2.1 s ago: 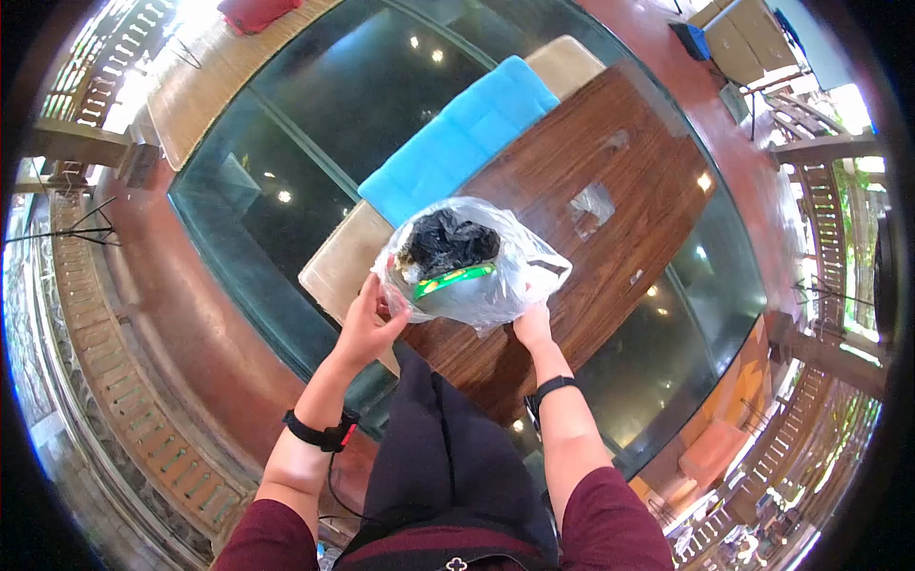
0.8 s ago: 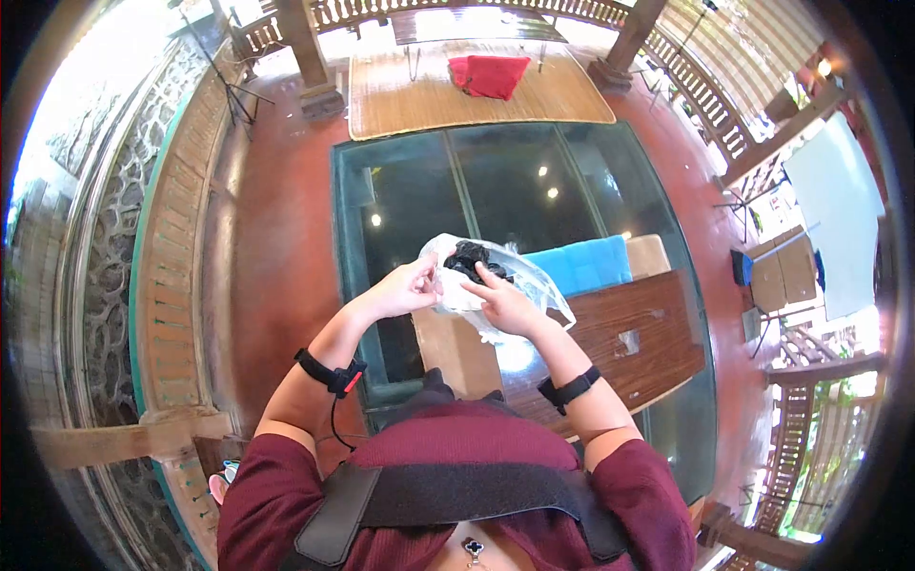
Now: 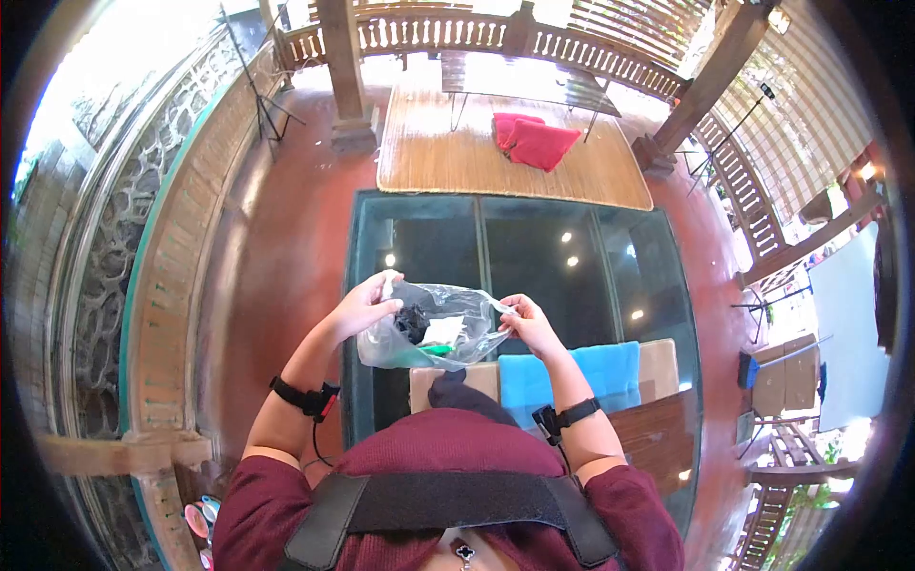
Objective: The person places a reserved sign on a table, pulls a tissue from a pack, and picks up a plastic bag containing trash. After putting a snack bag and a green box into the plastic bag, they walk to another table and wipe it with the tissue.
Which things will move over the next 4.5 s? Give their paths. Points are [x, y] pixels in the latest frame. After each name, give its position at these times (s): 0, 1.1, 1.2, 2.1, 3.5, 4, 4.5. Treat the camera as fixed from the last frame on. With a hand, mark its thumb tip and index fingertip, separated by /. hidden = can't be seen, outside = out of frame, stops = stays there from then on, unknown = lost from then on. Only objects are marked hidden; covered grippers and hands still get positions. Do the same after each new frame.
clear plastic trash bag: [432, 324] [524, 115] [531, 110] [597, 92] [624, 70] [604, 61] [575, 60]
small crumpled white tissue: [443, 331] [528, 117] [534, 112] [599, 93] [627, 71] [608, 62] [577, 59]
left hand: [399, 305]/[405, 276] [500, 100]/[507, 95] [511, 94]/[516, 90] [585, 74]/[585, 72] [614, 58]/[608, 54] [595, 53]/[584, 50] [570, 63]/[558, 60]
right hand: [503, 317]/[502, 304] [568, 136]/[566, 128] [573, 134]/[573, 129] [624, 120]/[622, 120] [644, 84]/[640, 84] [622, 67]/[619, 67] [588, 61]/[586, 60]

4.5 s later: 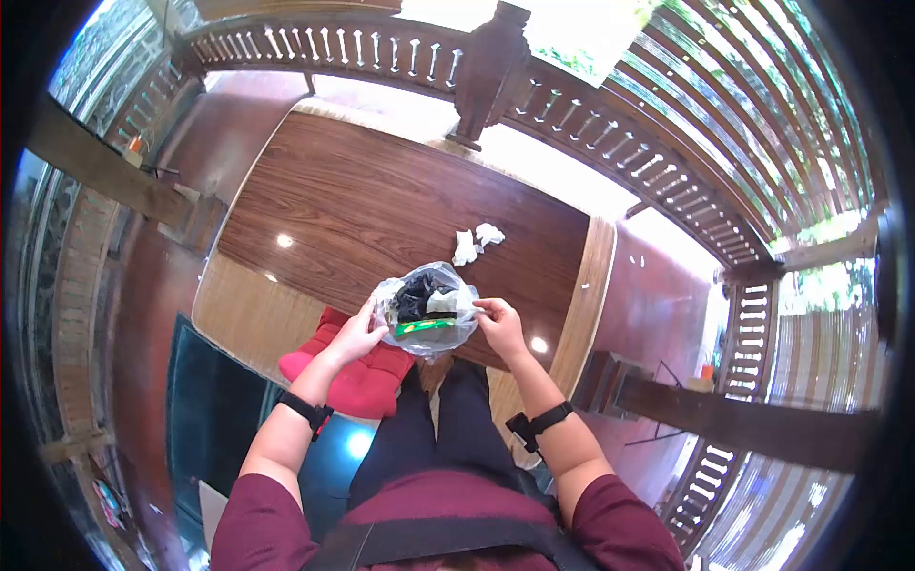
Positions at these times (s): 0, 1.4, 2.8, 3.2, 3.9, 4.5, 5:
clear plastic trash bag: [425, 308] [403, 262] [403, 259] [398, 262] [403, 266] [367, 443] outside
small crumpled white tissue: [442, 301] [406, 249] hidden hidden hidden hidden hidden
crumpled white tissue: [465, 248] [456, 218] [413, 248] [405, 252] hidden hidden hidden
crumpled white tissue: [489, 234] hidden [480, 262] [423, 225] [415, 254] hidden hidden
left hand: [386, 329]/[374, 293] [385, 288]/[353, 276] [383, 286]/[355, 269] [382, 290]/[356, 274] [375, 301]/[354, 287] [342, 467]/[347, 474] outside
right hand: [476, 316]/[476, 305] [465, 250]/[461, 233] [476, 278]/[473, 267] [436, 253]/[430, 243] [450, 243]/[454, 225] [371, 411]/[353, 401] outside

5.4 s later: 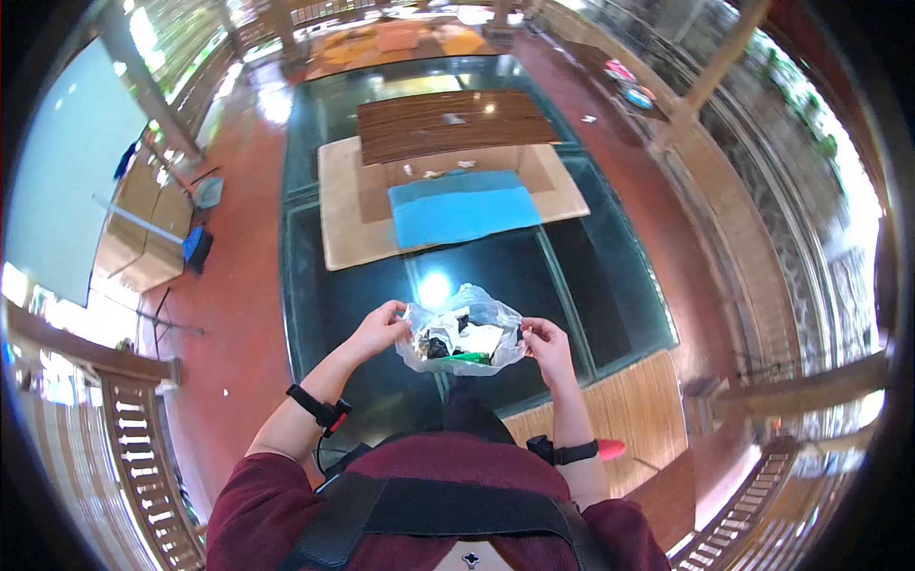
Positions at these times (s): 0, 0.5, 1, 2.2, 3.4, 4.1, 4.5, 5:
clear plastic trash bag: [460, 333] [384, 210] [313, 151] [300, 46] [329, 12] outside outside outside
left hand: [409, 322]/[407, 314] [335, 219]/[331, 214] [279, 163]/[276, 160] [278, 51]/[277, 50] [314, 14]/[315, 13] outside outside outside
right hand: [525, 332]/[522, 323] [433, 180]/[428, 180] [350, 123]/[346, 125] [328, 36]/[326, 37] [349, 7]/[347, 8] outside outside outside

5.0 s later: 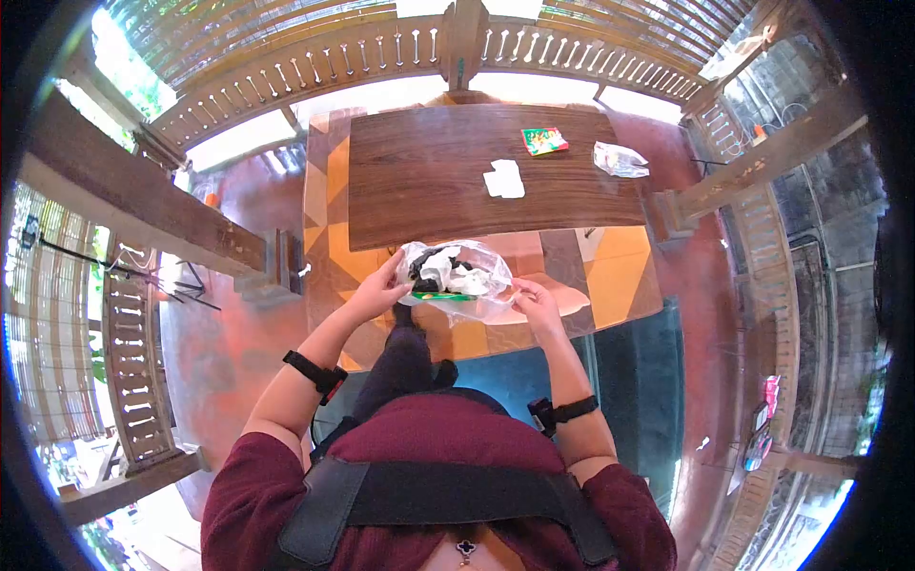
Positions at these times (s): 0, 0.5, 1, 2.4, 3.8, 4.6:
clear plastic trash bag: [455, 278] [444, 162] [456, 119] [457, 117] [457, 120] [456, 127]
white tissue sheet: [505, 183] [505, 183] [505, 183] [496, 138] [444, 123] [454, 130]
white tissue sheet: hidden hidden hidden hidden [481, 131] [486, 180]
left hand: [407, 289]/[400, 249] [402, 165]/[399, 142] [425, 122]/[418, 108] [433, 131]/[422, 118] [430, 138]/[421, 124] [427, 141]/[417, 128]
right hand: [515, 295]/[511, 284] [497, 169]/[495, 165] [506, 163]/[511, 158] [480, 136]/[493, 127] [451, 134]/[449, 127] [476, 202]/[482, 194]

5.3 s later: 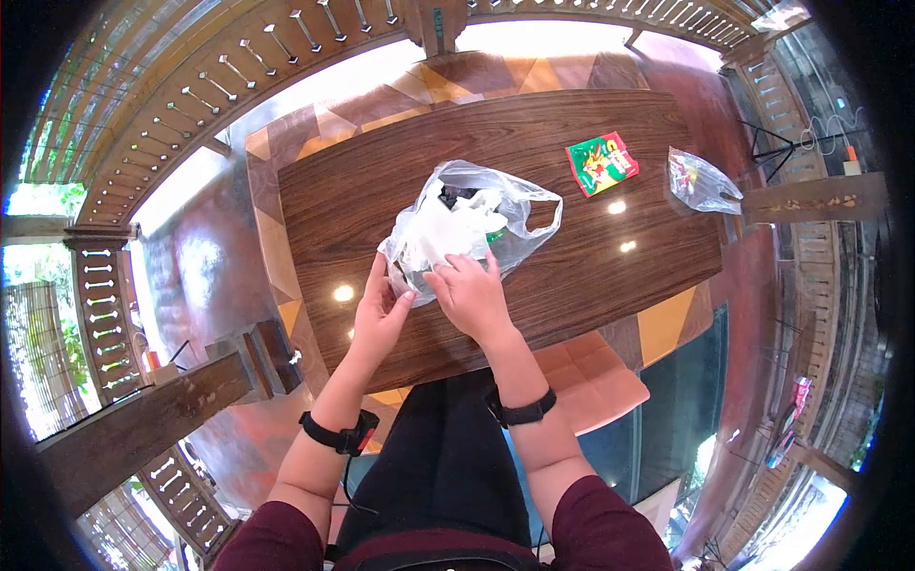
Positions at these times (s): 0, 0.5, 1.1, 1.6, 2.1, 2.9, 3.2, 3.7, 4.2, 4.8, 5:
clear plastic trash bag: [460, 228] [462, 225] [511, 193] [565, 151] [550, 146] [532, 193] [496, 212] [449, 233] [430, 235] stops
white tissue sheet: [449, 237] [447, 229] [512, 192] [564, 149] [553, 145] [529, 197] [484, 219] [421, 240] [380, 238] hidden hidden
red and green Chiki Twist snack bag: [602, 163] [602, 163] [602, 163] [602, 163] [605, 165] [629, 242] [545, 259] [482, 231] [453, 247] [463, 241] [446, 252]
left hand: [409, 294]/[382, 251] [410, 282]/[380, 238] [501, 239]/[476, 189] [529, 196]/[498, 153] [508, 196]/[476, 153] [492, 274]/[470, 219] [470, 304]/[443, 243] [418, 320]/[387, 261] [378, 296]/[354, 251] [367, 285]/[350, 248] [373, 286]/[350, 245]
right hand: [437, 275]/[443, 268] [524, 284]/[518, 278] [544, 218]/[550, 203] [628, 184]/[612, 180] [599, 183]/[595, 182] [628, 285]/[632, 274] [578, 315]/[577, 301] [510, 260]/[508, 250] [491, 271]/[481, 255] [514, 269]/[503, 271] [489, 280]/[481, 278]

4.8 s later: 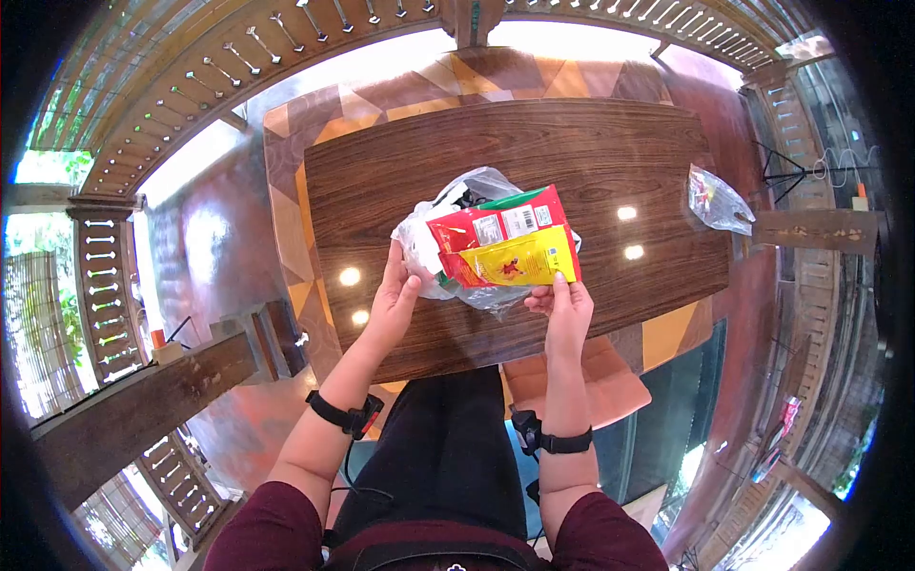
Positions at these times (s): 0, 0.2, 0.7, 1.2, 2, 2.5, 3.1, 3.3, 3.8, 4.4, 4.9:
clear plastic trash bag: [475, 236] [477, 232] [488, 246] [477, 240] [451, 250] [456, 269] [611, 496] [649, 538] outside [732, 515] [764, 455]
red and green Chiki Twist snack bag: [505, 240] [487, 250] [481, 239] [462, 233] [449, 236] [455, 249] [613, 468] [650, 517] [667, 559] [727, 503] [757, 445]
left hand: [417, 278]/[397, 239] [424, 280]/[398, 236] [429, 310]/[414, 265] [412, 316]/[395, 266] [373, 306]/[359, 262] [387, 306]/[397, 285] [557, 486]/[570, 462] [635, 531]/[655, 505] [666, 568]/[687, 549] [740, 512]/[747, 491] [765, 456]/[764, 439]
right hand: [559, 273]/[547, 274] [533, 281]/[524, 279] [517, 259]/[503, 260] [468, 268]/[468, 237] [462, 254]/[444, 220] [553, 260]/[550, 259] [665, 507]/[658, 503] [666, 556]/[663, 552] outside [723, 531]/[726, 526] [765, 468]/[765, 464]

